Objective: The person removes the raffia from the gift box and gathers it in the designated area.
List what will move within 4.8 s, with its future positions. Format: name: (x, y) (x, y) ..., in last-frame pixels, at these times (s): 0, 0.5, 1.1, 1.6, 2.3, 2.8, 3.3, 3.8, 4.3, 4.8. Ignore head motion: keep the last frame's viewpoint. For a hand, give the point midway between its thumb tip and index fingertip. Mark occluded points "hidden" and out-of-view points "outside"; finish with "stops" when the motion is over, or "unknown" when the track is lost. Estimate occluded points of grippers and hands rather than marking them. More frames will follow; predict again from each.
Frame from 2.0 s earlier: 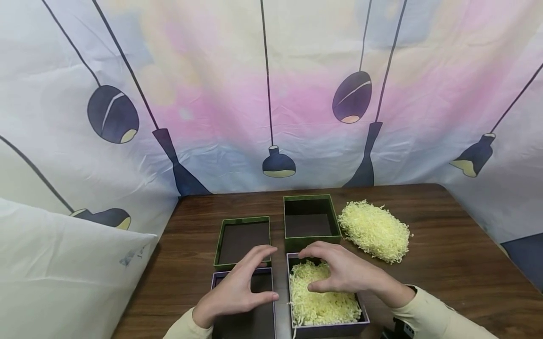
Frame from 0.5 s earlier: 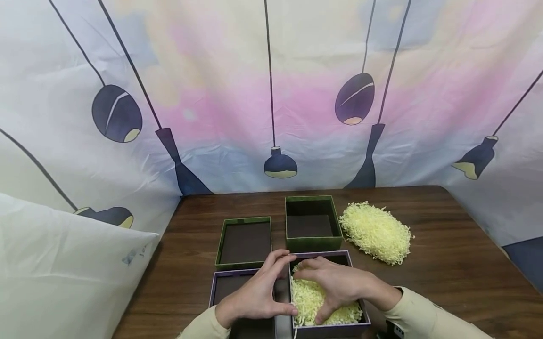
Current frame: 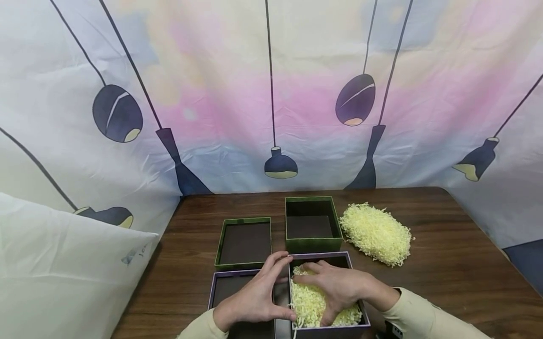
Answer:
right hand: (299, 305) (299, 306) (300, 308) (305, 312) (308, 299) (310, 290) (310, 284) (311, 282) (314, 280) (316, 277)

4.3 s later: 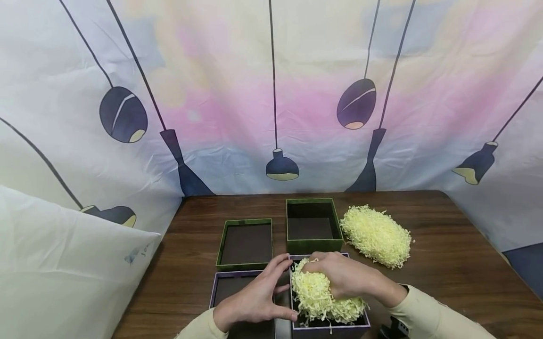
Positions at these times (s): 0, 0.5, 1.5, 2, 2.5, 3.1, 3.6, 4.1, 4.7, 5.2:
bunch of pale yellow raffia: (326, 298) (326, 296) (331, 286) (337, 280) (343, 273) (356, 270) (368, 269) (381, 271) (393, 277) (400, 286)
right hand: (314, 280) (317, 278) (326, 265) (332, 258) (339, 251) (352, 245) (364, 245) (377, 247) (389, 253) (394, 260)

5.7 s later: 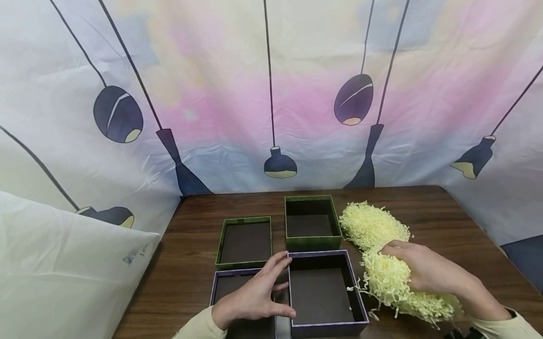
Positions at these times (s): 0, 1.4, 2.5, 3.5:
bunch of pale yellow raffia: (401, 289) (398, 300) (398, 306) (398, 308)
right hand: (393, 265) (383, 286) (382, 293) (381, 296)

